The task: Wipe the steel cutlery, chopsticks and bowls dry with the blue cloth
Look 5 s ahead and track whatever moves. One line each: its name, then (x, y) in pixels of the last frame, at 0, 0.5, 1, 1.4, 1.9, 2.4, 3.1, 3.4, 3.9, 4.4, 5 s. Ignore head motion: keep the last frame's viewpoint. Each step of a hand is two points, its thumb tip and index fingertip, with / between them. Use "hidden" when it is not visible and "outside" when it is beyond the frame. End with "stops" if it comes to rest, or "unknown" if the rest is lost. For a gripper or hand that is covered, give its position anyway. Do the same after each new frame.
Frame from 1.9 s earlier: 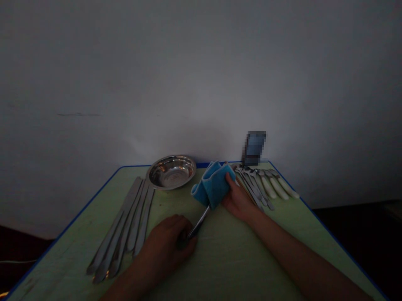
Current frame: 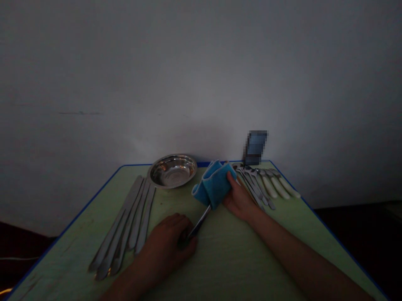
blue cloth: (214, 184) (214, 184) (213, 184) (213, 183) (213, 185) (222, 180) (215, 180) (226, 180) (221, 186) (215, 194) (253, 167)
steel table knife: (208, 209) (208, 209) (206, 208) (200, 203) (209, 213) (215, 207) (204, 199) (214, 203) (222, 213) (210, 216) (227, 195)
left hand: (192, 238)/(189, 240) (192, 237)/(189, 240) (193, 234)/(188, 238) (185, 222)/(188, 221) (177, 230)/(196, 229) (202, 252)/(211, 236) (190, 220)/(194, 213) (186, 246)/(203, 238) outside/(221, 279) (205, 258)/(210, 266) (201, 235)/(205, 234)
right hand: (227, 172)/(218, 172) (226, 172)/(218, 171) (222, 175)/(217, 174) (224, 174)/(218, 172) (223, 176)/(219, 174) (230, 172)/(227, 168) (227, 172)/(223, 171) (231, 172)/(226, 172) unknown

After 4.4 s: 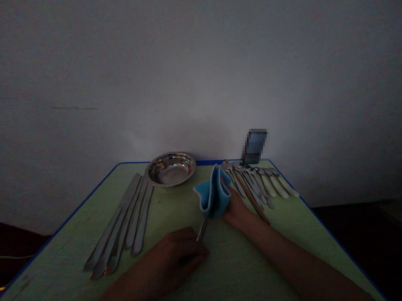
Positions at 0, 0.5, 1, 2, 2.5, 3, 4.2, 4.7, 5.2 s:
blue cloth: (214, 192) (253, 165) hidden hidden (211, 189) (250, 163) (206, 199) (193, 211) (241, 170)
steel table knife: (209, 215) (226, 193) (216, 193) (230, 192) (215, 192) (228, 195) (207, 205) (202, 205) (229, 200)
left hand: (203, 257)/(208, 265) (200, 234)/(203, 233) (203, 231)/(201, 254) (195, 231)/(191, 245) (200, 233)/(201, 242) (199, 237)/(193, 268) (199, 231)/(197, 255) (200, 233)/(206, 248) (207, 253)/(198, 273)
right hand: (221, 176)/(218, 185) (256, 153)/(254, 167) unknown

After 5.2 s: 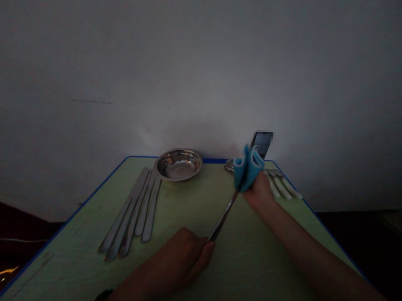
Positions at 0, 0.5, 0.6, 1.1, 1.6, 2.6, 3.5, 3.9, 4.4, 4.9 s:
blue cloth: (247, 169) (242, 170) (234, 178) (247, 160) (200, 201) (205, 216) (202, 210) stops
steel table knife: (235, 196) (229, 192) (228, 194) (235, 189) (209, 193) (209, 169) (231, 185) (229, 183) (228, 180) (230, 184)
left hand: (214, 243)/(204, 262) (211, 226)/(208, 246) (210, 225)/(208, 245) (209, 228)/(203, 251) (202, 218)/(206, 228) (195, 206)/(192, 225) (208, 222)/(209, 212) (205, 221)/(208, 213) (205, 221)/(208, 212) (179, 200)/(177, 203)
right hand: (253, 155)/(250, 158) (248, 160)/(244, 168) (238, 168)/(235, 175) (259, 153)/(250, 150) (212, 192)/(205, 201) (208, 202)/(204, 195) (227, 182)/(225, 184) (227, 182)/(227, 181) (231, 181)/(228, 181) (219, 183)/(215, 181)

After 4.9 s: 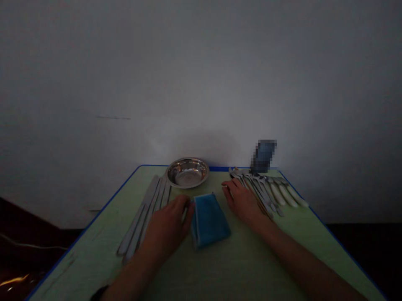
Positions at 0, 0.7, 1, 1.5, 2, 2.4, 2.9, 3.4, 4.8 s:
blue cloth: (210, 219) (203, 209) (201, 211) (223, 197) (217, 197) (211, 198) (233, 184) (233, 180) hidden
steel table knife: (141, 207) (134, 214) (135, 217) (157, 193) (203, 211) (210, 218) (226, 205) (229, 204) (221, 207)
left hand: (191, 206)/(188, 209) (143, 214)/(136, 216) (142, 213)/(135, 222) (163, 192)/(163, 203) (207, 219)/(208, 227) (213, 225)/(215, 238) (214, 227)/(217, 235) (216, 228)/(217, 238) (213, 223)/(215, 233)
right hand: (226, 191)/(222, 189) (206, 228)/(206, 201) (211, 213)/(204, 206) (239, 182)/(232, 181) unknown

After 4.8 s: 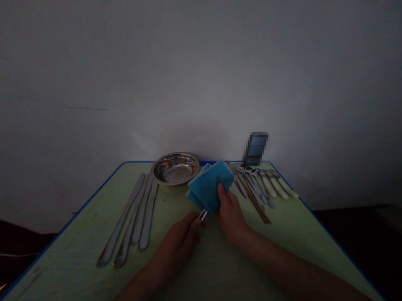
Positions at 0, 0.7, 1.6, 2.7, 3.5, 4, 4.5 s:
blue cloth: hidden (240, 163) (219, 178) (206, 161) (234, 132) (190, 156) (254, 141)
steel table knife: (210, 203) (230, 190) (213, 205) (204, 173) (210, 155) (190, 163) (224, 168)
left hand: (202, 221)/(204, 231) (208, 234)/(211, 249) (204, 226)/(192, 245) (183, 190)/(184, 210) (175, 181)/(170, 199) (189, 181)/(187, 190) (196, 197)/(191, 215)

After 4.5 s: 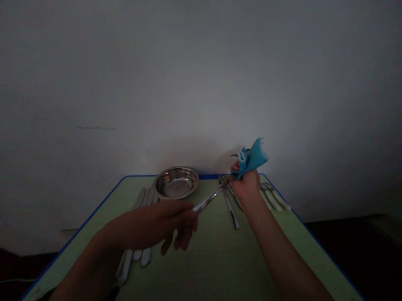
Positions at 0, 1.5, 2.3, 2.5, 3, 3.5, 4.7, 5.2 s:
blue cloth: (249, 160) (221, 169) (221, 173) (204, 174) (247, 164) (231, 166) (218, 163) (220, 167)
steel table knife: (224, 186) (216, 184) (214, 187) (205, 186) (225, 185) (219, 185) (209, 180) (210, 185)
left hand: (201, 213)/(195, 229) (209, 189)/(206, 205) (210, 198)/(207, 213) (205, 197)/(200, 212) (199, 216)/(187, 227) (200, 197)/(192, 213) (195, 193)/(186, 212) (198, 193)/(188, 215)
right hand: (244, 156)/(242, 160) (222, 168)/(217, 172) (218, 169)/(211, 178) (209, 177)/(202, 183) (239, 161)/(241, 164) (240, 159)/(232, 156) (234, 162)/(227, 161) (225, 164)/(222, 159)

